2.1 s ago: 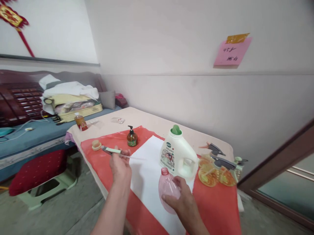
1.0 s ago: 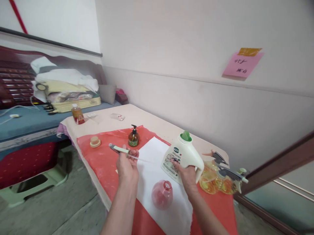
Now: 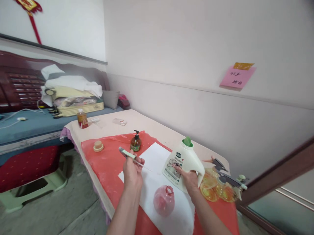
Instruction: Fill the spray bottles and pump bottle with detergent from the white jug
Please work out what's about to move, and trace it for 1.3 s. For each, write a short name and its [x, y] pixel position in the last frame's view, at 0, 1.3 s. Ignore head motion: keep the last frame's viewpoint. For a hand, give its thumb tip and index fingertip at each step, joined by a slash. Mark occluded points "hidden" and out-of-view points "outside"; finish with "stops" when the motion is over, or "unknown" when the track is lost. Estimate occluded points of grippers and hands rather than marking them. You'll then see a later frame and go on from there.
grey and pale green spray head with tube: [129, 155] [134, 162]
left hand: [132, 150]/[134, 155] [138, 157]/[140, 163]

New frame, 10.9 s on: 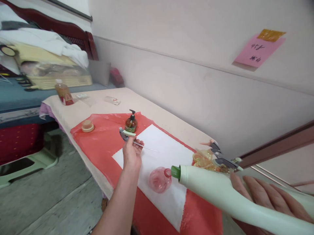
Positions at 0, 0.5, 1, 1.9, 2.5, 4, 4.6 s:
pink translucent spray bottle body: [160, 180] [160, 180] [160, 180] [173, 180] [183, 180] [185, 191] [175, 175]
grey and pale green spray head with tube: [128, 135] [128, 134] [129, 133] [157, 145] [174, 157] [173, 154] [168, 149]
white detergent jug with green spout: hidden hidden [203, 157] [180, 140] stops
left hand: [135, 136]/[134, 138] [136, 135]/[135, 138] [136, 135]/[136, 137] [165, 146]/[161, 145] [184, 160]/[185, 160] [179, 156]/[179, 161] [170, 151]/[169, 153]

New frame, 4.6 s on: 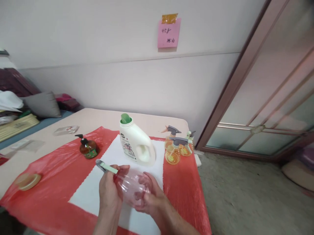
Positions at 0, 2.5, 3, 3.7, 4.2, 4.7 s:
pink translucent spray bottle body: [133, 187] [185, 171] stops
grey and pale green spray head with tube: [107, 167] [193, 157] stops
dark green pump bottle body: [89, 149] [89, 149] [90, 149] [126, 171] [138, 184] [137, 187]
black pump head with tube: [81, 138] [81, 138] [81, 138] [104, 154] [117, 160] [117, 163]
left hand: [116, 166]/[118, 168] [139, 172]/[138, 164] [93, 145]/[87, 145] [112, 156]/[115, 153] [122, 162]/[126, 163] [124, 168]/[126, 167]
right hand: [147, 187]/[143, 176] [150, 205]/[147, 203] unknown

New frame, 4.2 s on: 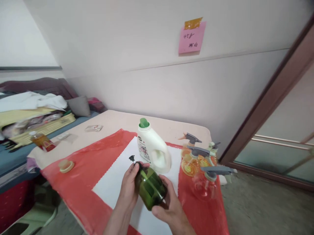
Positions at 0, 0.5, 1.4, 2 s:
dark green pump bottle body: [151, 188] [144, 192] [146, 196] [142, 197]
black pump head with tube: [134, 161] [127, 165] [131, 166] [103, 161]
left hand: [139, 164]/[142, 165] [140, 169]/[141, 169] [141, 171]/[143, 163] [107, 159]/[108, 159]
right hand: [157, 203]/[159, 177] [150, 210]/[157, 178] [149, 212]/[153, 176] [147, 214]/[150, 180]

